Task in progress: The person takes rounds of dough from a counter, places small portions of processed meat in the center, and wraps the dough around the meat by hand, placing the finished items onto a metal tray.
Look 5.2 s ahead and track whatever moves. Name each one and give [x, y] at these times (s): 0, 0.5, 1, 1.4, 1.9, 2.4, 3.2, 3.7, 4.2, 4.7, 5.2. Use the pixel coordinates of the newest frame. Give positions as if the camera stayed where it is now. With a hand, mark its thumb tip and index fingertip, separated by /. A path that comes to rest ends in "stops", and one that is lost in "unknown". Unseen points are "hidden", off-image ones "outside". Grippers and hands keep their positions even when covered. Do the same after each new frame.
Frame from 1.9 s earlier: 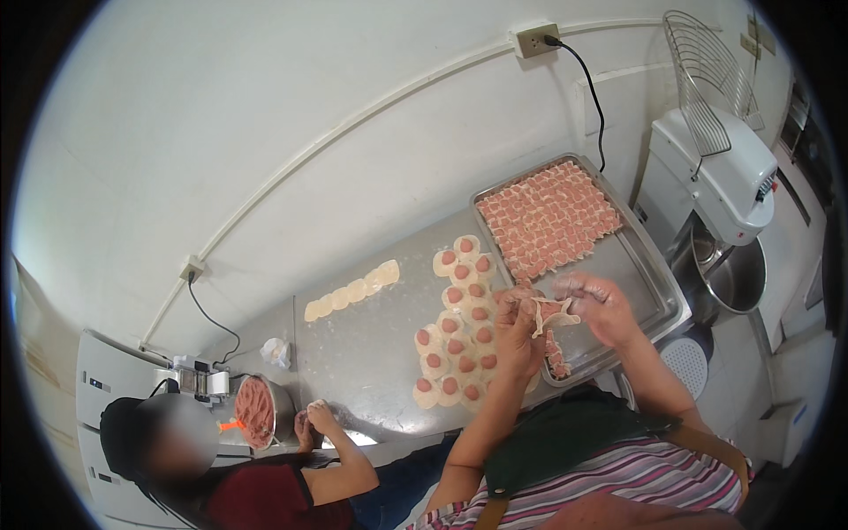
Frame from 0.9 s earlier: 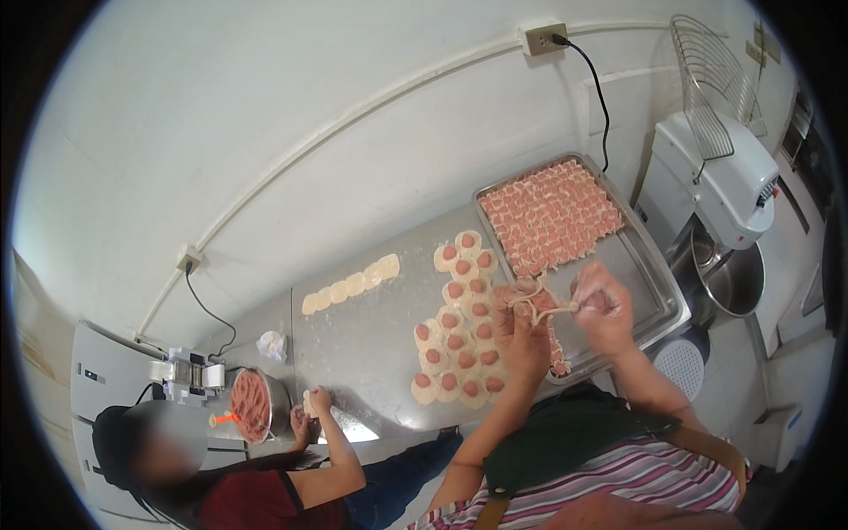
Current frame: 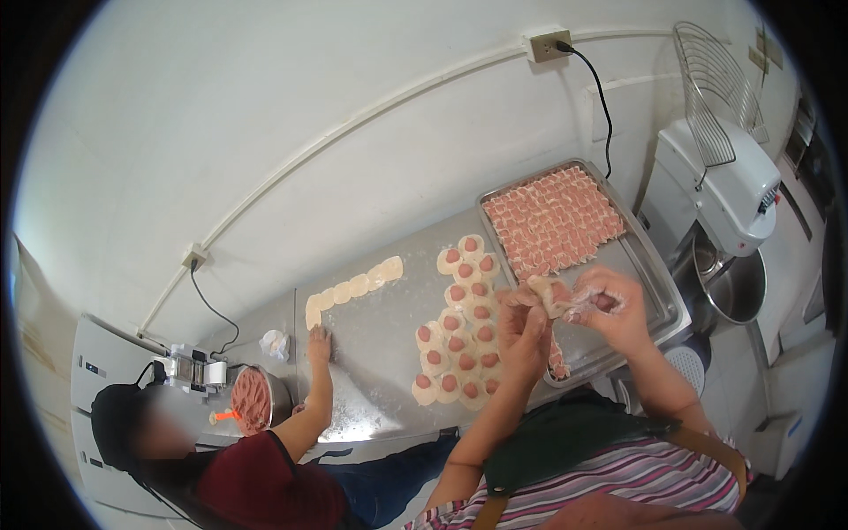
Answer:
dough wrapper with meat filling: [555, 294] [553, 316] [569, 319] [562, 309] [544, 315] [556, 309] [599, 252] [598, 249] [598, 249] hidden hidden
dough wrapper with meat filling: [452, 257] [452, 257] [452, 257] [452, 257] [452, 257] [452, 257] [452, 257] [452, 257] [452, 257] [442, 259] [479, 301]
small metal filling spatula: [603, 301] [603, 317] hidden hidden hidden hidden [604, 257] [609, 257] [620, 263] [583, 293] [510, 294]
left hand: [544, 322]/[528, 299] [545, 335]/[541, 300] [552, 330]/[562, 301] [538, 322]/[556, 302] [534, 332]/[541, 306] [524, 297]/[549, 282] [567, 278]/[583, 280] [572, 261]/[590, 267] [551, 267]/[547, 257] [434, 257]/[439, 256] [464, 306]/[473, 293]
right hand: [571, 319]/[575, 294] [570, 340]/[576, 322] [557, 332]/[566, 300] [537, 334]/[547, 302] [528, 348]/[526, 317] [565, 334]/[551, 297] [599, 264]/[604, 250] [607, 259]/[607, 251] [615, 266]/[615, 255] [572, 298]/[568, 284] [495, 295]/[490, 295]

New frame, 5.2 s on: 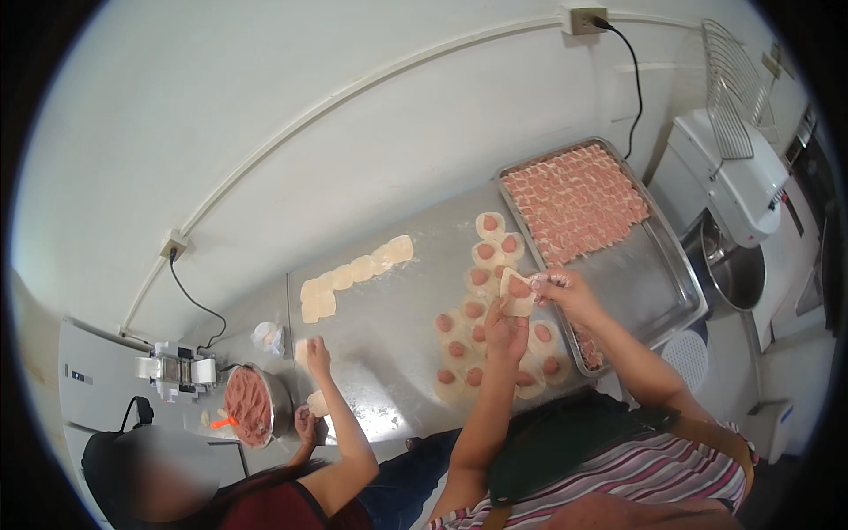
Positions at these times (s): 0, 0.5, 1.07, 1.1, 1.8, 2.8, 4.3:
dough wrapper with meat filling: [518, 289] [582, 326] [613, 319] [614, 321] [617, 332] [634, 308] [676, 315]
small metal filling spatula: [555, 282] [601, 295] [651, 309] [650, 309] hidden hidden hidden
left hand: [502, 295]/[511, 280] [581, 328]/[581, 315] [603, 319]/[610, 310] [602, 318]/[610, 310] [605, 331]/[608, 311] [617, 311]/[616, 293] [650, 321]/[658, 299]
right hand: [539, 283]/[532, 283] [601, 310]/[592, 309] [634, 313]/[628, 307] [635, 312]/[628, 306] [635, 312]/[626, 304] [658, 319]/[658, 297] [656, 339]/[662, 310]

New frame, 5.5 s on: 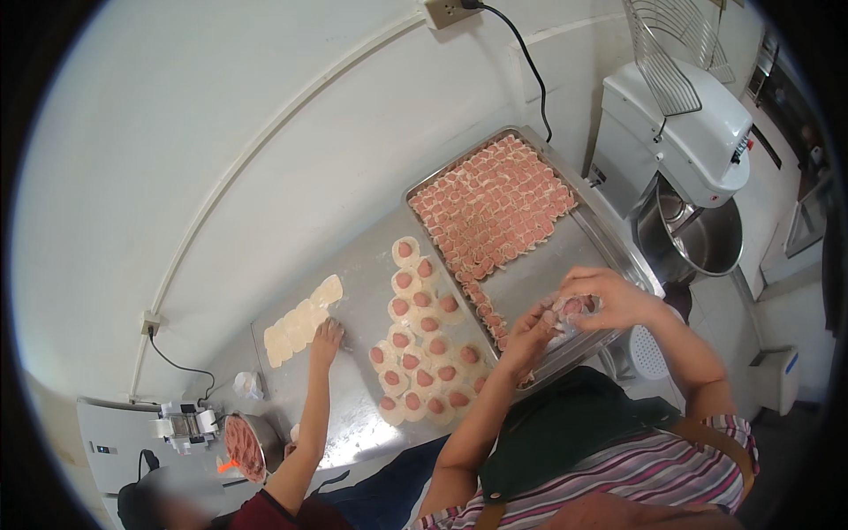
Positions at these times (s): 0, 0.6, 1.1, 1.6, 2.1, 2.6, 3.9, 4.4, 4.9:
dough wrapper with meat filling: [572, 309] [563, 221] [563, 217] hidden hidden hidden hidden hidden hidden
dough wrapper with meat filling: [404, 249] [404, 249] [404, 249] [412, 260] [452, 350] [463, 351] [486, 356] [514, 354] [509, 366]
small metal filling spatula: hidden hidden hidden [521, 287] [459, 334] [502, 351] [534, 381] [554, 380] [575, 378]
left hand: [546, 313]/[558, 300] [549, 279]/[555, 273] [393, 267]/[389, 265] [396, 262]/[408, 256] [432, 353]/[446, 338] [431, 376]/[445, 362] [469, 369]/[460, 350] [508, 383]/[488, 361] [511, 401]/[500, 354]
right hand: [579, 321]/[568, 303] [564, 234]/[568, 214] [577, 242]/[580, 220] [509, 296]/[508, 280] [441, 349]/[432, 342] [473, 357]/[469, 352] [507, 383]/[505, 355] [531, 377]/[535, 355] [540, 394]/[543, 367]

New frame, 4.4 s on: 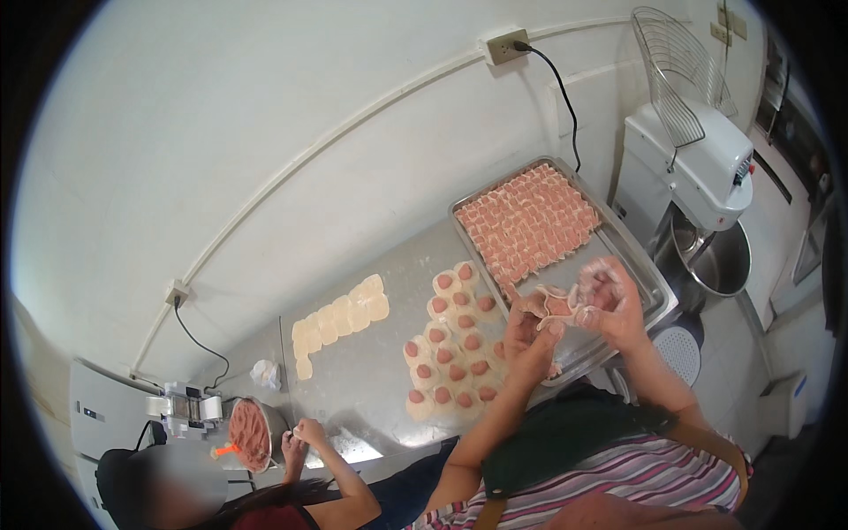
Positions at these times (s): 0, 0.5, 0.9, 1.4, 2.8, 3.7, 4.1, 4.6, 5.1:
dough wrapper with meat filling: [558, 307] [555, 318] [576, 314] [584, 308] [611, 258] [599, 237] hidden hidden hidden
dough wrapper with meat filling: [445, 281] [445, 281] [445, 281] [445, 281] [445, 281] [445, 281] [437, 272] [483, 319] [525, 334]
small metal filling spatula: [594, 320] [611, 315] hidden hidden hidden hidden [587, 293] [503, 297] [551, 321]
left hand: [555, 329]/[539, 309] [559, 342]/[548, 303] [563, 328]/[564, 299] [563, 320]/[574, 302] [517, 294]/[538, 285] [435, 295]/[426, 291] [428, 270]/[433, 268] [475, 318]/[485, 308] [517, 335]/[529, 329]
right hand: [576, 314]/[577, 298] [584, 332]/[585, 307] [576, 337]/[577, 302] [561, 331]/[568, 301] [608, 264]/[611, 256] [603, 252]/[607, 235] [574, 301]/[574, 280] [487, 306]/[488, 308] [532, 329]/[525, 320]

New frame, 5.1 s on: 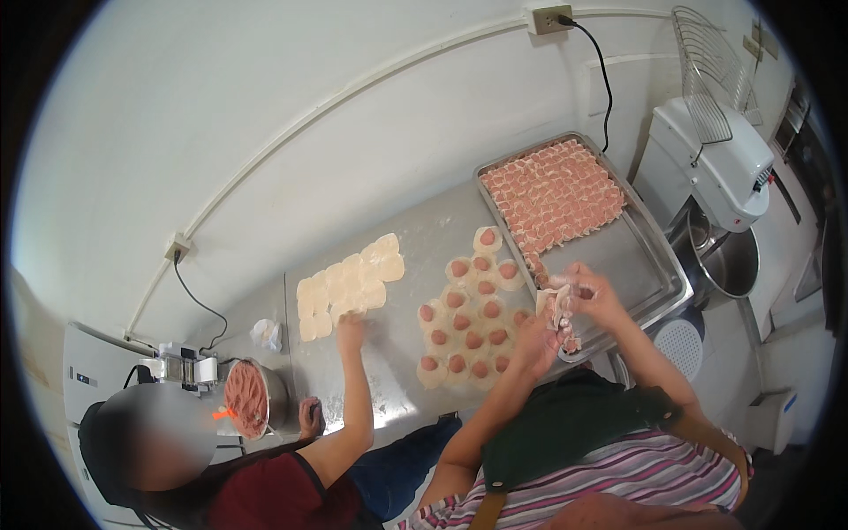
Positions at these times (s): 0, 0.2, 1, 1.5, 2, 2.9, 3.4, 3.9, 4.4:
dough wrapper with meat filling: [555, 303] [568, 294] [572, 302] [584, 276] [581, 291] [578, 300] [598, 309] [584, 304] [585, 303]
small metal filling spatula: [584, 291] [605, 284] [609, 307] [628, 286] hidden hidden hidden hidden hidden
left hand: [549, 304]/[560, 298] [548, 301]/[562, 290] [554, 309]/[560, 293] [578, 301]/[566, 276] [558, 290]/[560, 276] [587, 326]/[572, 286] [587, 321]/[595, 282] [571, 321]/[582, 298] [566, 318]/[577, 294]
right hand: [565, 298]/[558, 288] [587, 283]/[580, 282] [581, 311]/[583, 284] [603, 288]/[597, 283] [605, 285]/[596, 275] [605, 315]/[609, 296] [601, 327]/[608, 293] [564, 325]/[573, 296] [568, 326]/[568, 293]

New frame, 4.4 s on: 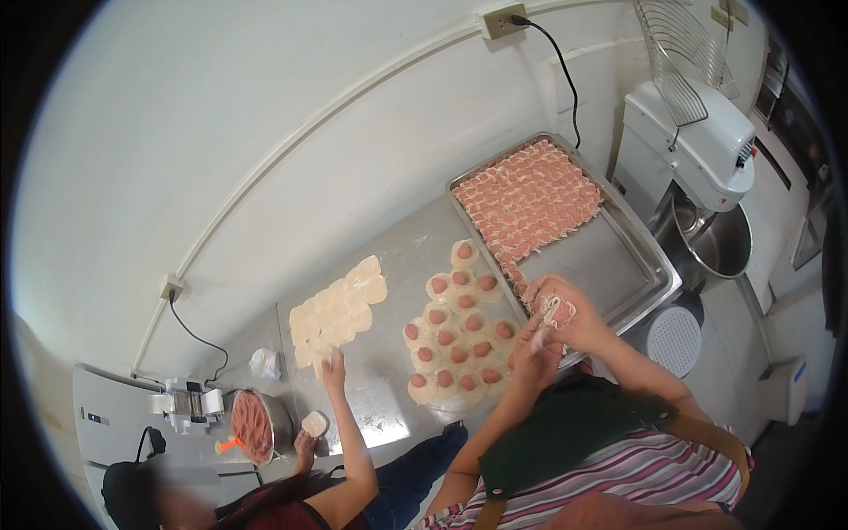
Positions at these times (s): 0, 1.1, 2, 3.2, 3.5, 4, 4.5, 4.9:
dough wrapper with meat filling: [559, 313] [548, 316] [544, 325] [648, 215] [614, 207] [603, 202] stops
left hand: [540, 331]/[550, 304] [527, 315]/[540, 289] [520, 287]/[561, 273] [602, 216]/[601, 199] [598, 217]/[599, 204] [560, 258]/[555, 239] [470, 347]/[461, 332] [486, 373]/[475, 356]
right hand: [540, 339]/[537, 306] [564, 333]/[545, 303] [561, 338]/[534, 317] [649, 236]/[642, 224] [616, 222]/[614, 212] [611, 226]/[614, 212] stops

